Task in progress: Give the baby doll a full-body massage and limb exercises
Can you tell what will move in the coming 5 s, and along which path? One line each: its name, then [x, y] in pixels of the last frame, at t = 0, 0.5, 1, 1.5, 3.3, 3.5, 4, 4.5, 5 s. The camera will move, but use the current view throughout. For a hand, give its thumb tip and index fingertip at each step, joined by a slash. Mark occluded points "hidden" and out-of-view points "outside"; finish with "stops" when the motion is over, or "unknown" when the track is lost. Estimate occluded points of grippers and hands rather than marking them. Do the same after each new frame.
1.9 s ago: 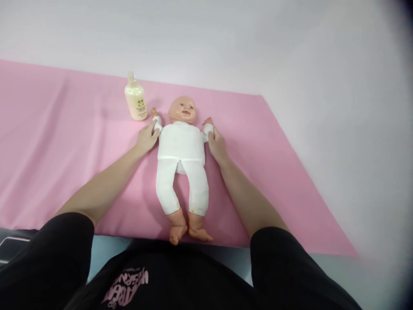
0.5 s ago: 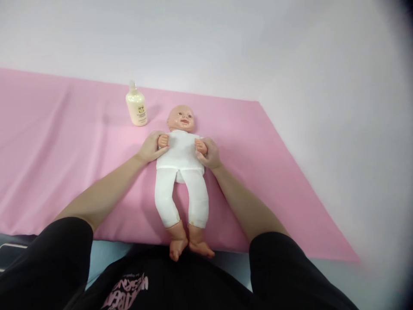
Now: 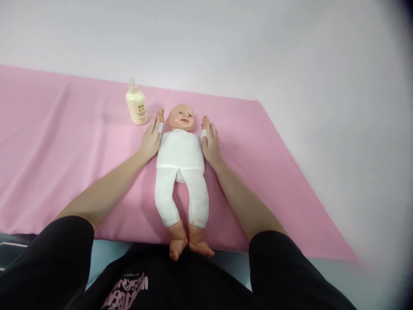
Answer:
left hand: [164, 134]/[160, 118] [163, 132]/[161, 125] [163, 135]/[153, 114] [174, 154]/[171, 145] [172, 150]/[170, 131] [171, 151]/[172, 139] [164, 134]/[161, 115] [165, 135]/[161, 123] [168, 140]/[158, 119]
right hand: [203, 135]/[206, 121] [202, 136]/[203, 126] [201, 139]/[214, 123] [193, 154]/[189, 142] [199, 146]/[209, 127] [196, 151]/[194, 138] [204, 136]/[207, 122] [202, 134]/[201, 130] [200, 140]/[219, 122]

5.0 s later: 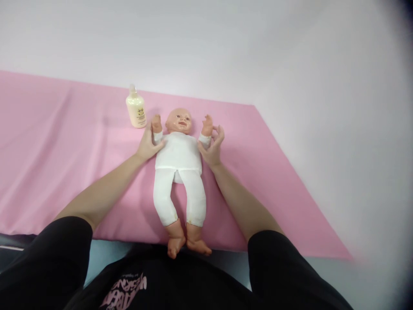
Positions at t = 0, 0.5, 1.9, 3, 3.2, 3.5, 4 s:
left hand: [167, 142]/[158, 122] [169, 151]/[171, 143] [161, 136]/[159, 128] [163, 136]/[157, 121] [162, 137]/[157, 126] [159, 137]/[157, 128] [162, 139]/[160, 127]
right hand: [198, 142]/[215, 124] [193, 153]/[191, 139] [201, 137]/[204, 129] [200, 137]/[204, 124] [199, 137]/[200, 128] [202, 136]/[199, 137] [193, 145]/[200, 131]

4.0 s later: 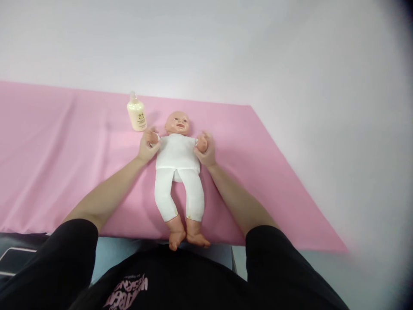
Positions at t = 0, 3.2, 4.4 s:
left hand: [163, 141]/[160, 130] [139, 127]/[138, 123] unknown

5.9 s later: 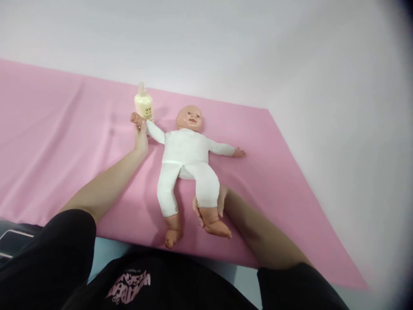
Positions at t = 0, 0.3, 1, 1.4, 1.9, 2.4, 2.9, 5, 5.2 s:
left hand: [144, 119]/[142, 119] [168, 141]/[167, 127] [179, 154]/[183, 150] [162, 132]/[158, 122] [144, 121]/[143, 124] [158, 128]/[152, 122] [176, 151]/[180, 141] [143, 118]/[141, 114] [137, 119]/[137, 118]
right hand: [226, 219]/[203, 218] [232, 179]/[208, 183] [207, 163]/[194, 165] [218, 191]/[197, 192] [222, 223]/[197, 216] [229, 195]/[208, 197] [210, 160]/[201, 168] [215, 211]/[199, 212] [217, 217]/[198, 217]

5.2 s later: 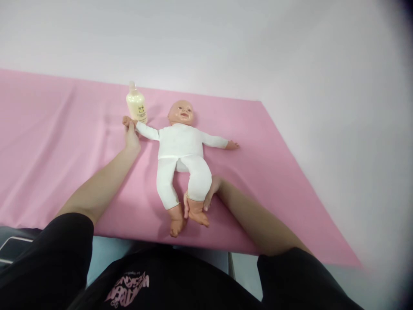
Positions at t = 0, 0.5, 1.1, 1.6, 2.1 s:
left hand: [131, 120]/[131, 118] [176, 152]/[182, 149] [174, 149]/[181, 145] [158, 130]/[154, 118] [147, 124]/[141, 112]
right hand: [213, 208]/[195, 210] [207, 151]/[200, 167] [202, 148]/[197, 165] [211, 186]/[194, 190] [215, 213]/[194, 204]

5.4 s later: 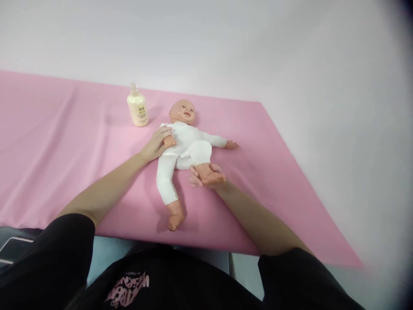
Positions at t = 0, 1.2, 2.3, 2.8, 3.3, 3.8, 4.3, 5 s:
left hand: [170, 146]/[173, 135] [138, 121]/[138, 116] [166, 137]/[165, 129] [173, 148]/[177, 140] [140, 119]/[140, 115] [130, 121]/[139, 120] [162, 135]/[161, 126] [172, 149]/[177, 138]
right hand: [211, 166]/[197, 176] [210, 192]/[192, 196] [232, 177]/[213, 186] [205, 153]/[195, 161] [210, 179]/[192, 184] [206, 211]/[187, 207] [218, 167]/[201, 177] [202, 151]/[195, 162]

